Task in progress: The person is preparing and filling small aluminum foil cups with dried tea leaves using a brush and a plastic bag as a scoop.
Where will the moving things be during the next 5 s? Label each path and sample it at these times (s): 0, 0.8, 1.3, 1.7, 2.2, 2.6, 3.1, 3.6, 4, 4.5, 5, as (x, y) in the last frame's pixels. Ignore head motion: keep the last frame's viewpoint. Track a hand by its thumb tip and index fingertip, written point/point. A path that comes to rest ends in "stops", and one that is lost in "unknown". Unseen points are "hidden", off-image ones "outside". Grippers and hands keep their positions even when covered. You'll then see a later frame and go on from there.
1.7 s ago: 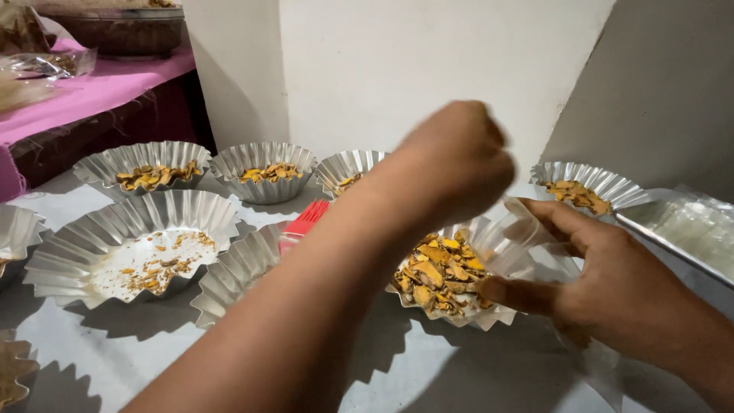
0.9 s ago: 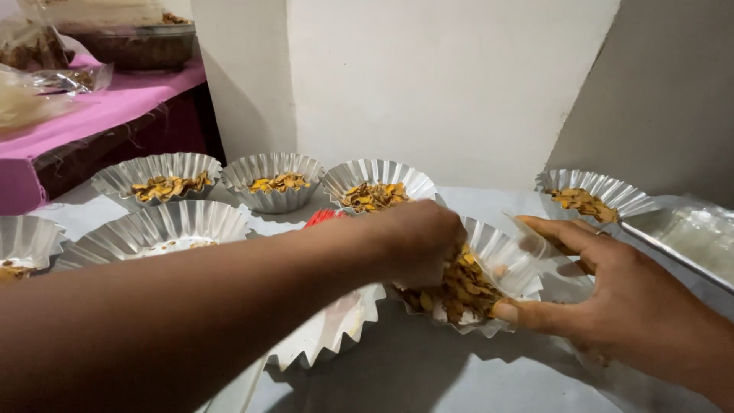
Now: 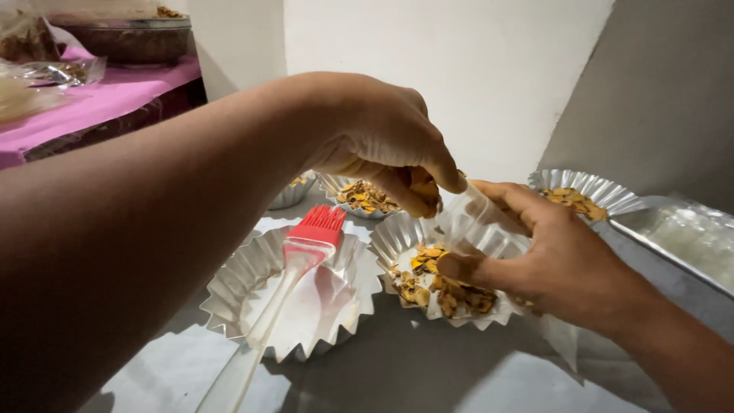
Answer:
clear plastic zip bag: (502, 252) (506, 244) (531, 234) (525, 247) (519, 251) (511, 252) (510, 249) (508, 251) (525, 239) (519, 243) (517, 247)
bunch of dried yellow-brown slices: (427, 189) (478, 242) (529, 245) (523, 247) (517, 253) (513, 252) (508, 246) (502, 246) (514, 228) (505, 237) (506, 239)
left hand: (462, 191)/(446, 196) (466, 171)/(448, 184) (458, 284)/(472, 236) (437, 273)/(448, 264) (460, 169)/(462, 167) (485, 157)/(469, 181) (448, 162)/(476, 173) (440, 209)/(448, 219) (465, 295)/(488, 261) (420, 305)/(456, 248) (415, 247)/(427, 262)
right hand: (442, 263)/(464, 189) (447, 251)/(490, 180) (486, 231)/(497, 175) (479, 251)/(486, 194) (467, 267)/(479, 192) (457, 266)/(473, 202) (454, 261)/(478, 189) (457, 271)/(474, 188) (481, 239)/(497, 175) (469, 252)/(479, 182) (471, 258)/(482, 183)

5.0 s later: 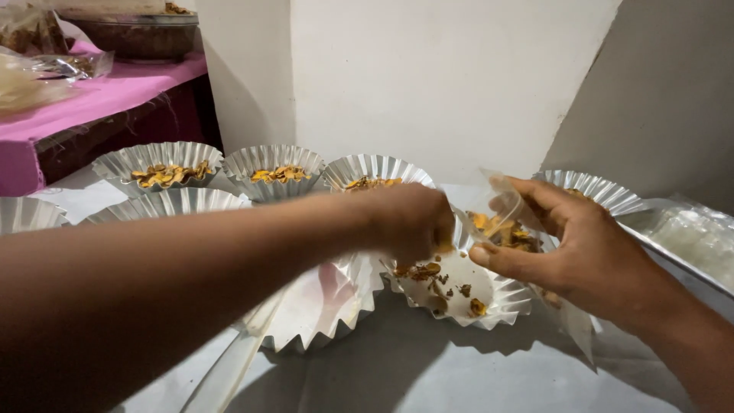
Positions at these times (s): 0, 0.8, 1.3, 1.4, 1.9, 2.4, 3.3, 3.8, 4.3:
clear plastic zip bag: (522, 247) (522, 246) (548, 237) (543, 238) (540, 239) (535, 242) (541, 238) (549, 237) (537, 238)
bunch of dried yellow-brown slices: (510, 239) (512, 238) (539, 222) (534, 223) (527, 224) (519, 228) (527, 218) (534, 218) (521, 222)
left hand: (419, 246)/(431, 261) (474, 169)/(471, 179) (464, 302)/(481, 292) (447, 304)/(457, 290) (430, 246)/(439, 264) (435, 293)/(444, 293) (436, 153)/(436, 167) (426, 259)/(445, 270) (430, 310)/(427, 295)
right hand: (476, 257)/(487, 183) (468, 255)/(499, 177) (503, 226)/(510, 186) (500, 228)/(512, 177) (495, 236)/(511, 175) (489, 244)/(497, 179) (503, 236)/(511, 177) (506, 232)/(510, 182) (492, 245)/(502, 186)

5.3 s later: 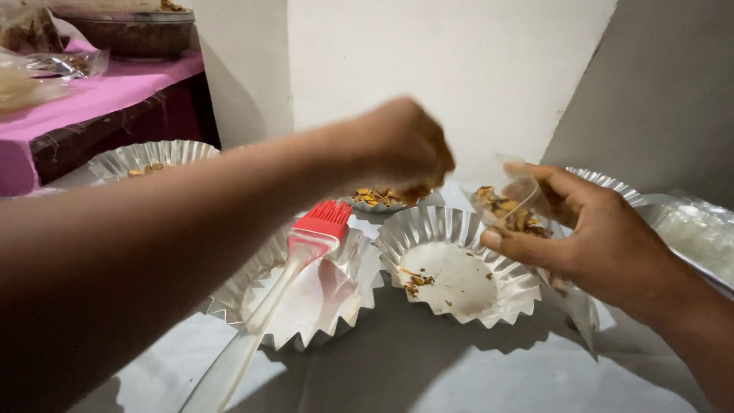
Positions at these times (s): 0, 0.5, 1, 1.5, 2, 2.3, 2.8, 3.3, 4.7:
clear plastic zip bag: (530, 235) (532, 234) (532, 236) (530, 239) (521, 227) (548, 142) (536, 117) (522, 160) (472, 199)
bunch of dried yellow-brown slices: (514, 220) (516, 220) (515, 222) (517, 225) (518, 224) (554, 166) (538, 139) (529, 179) (468, 193)
left hand: (434, 185)/(454, 184) (436, 308)/(418, 282) (423, 191)/(422, 188) (528, 149)/(467, 184) (537, 126)/(485, 225) (480, 1)/(493, 100) (694, 389)/(713, 366) (693, 372)/(685, 377) (451, 146)/(435, 168)
right hand: (489, 242)/(498, 177) (487, 244)/(496, 181) (487, 245)/(488, 194) (481, 245)/(498, 183) (477, 242)/(496, 182) (512, 150)/(509, 119) (503, 112)/(503, 82) (491, 160)/(490, 112) (422, 190)/(432, 139)

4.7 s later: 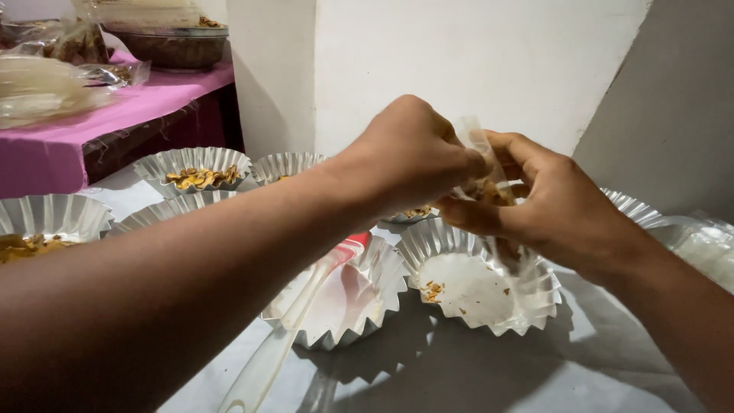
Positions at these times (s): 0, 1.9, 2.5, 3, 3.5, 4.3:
clear plastic zip bag: (499, 218) hidden hidden hidden (86, 268) hidden
bunch of dried yellow-brown slices: (495, 212) hidden hidden hidden (81, 271) hidden
right hand: (449, 207)/(457, 158) (610, 51)/(562, 61) (612, 75)/(568, 82) (611, 81)/(572, 93) (592, 106)/(589, 132) (602, 191)/(578, 196)

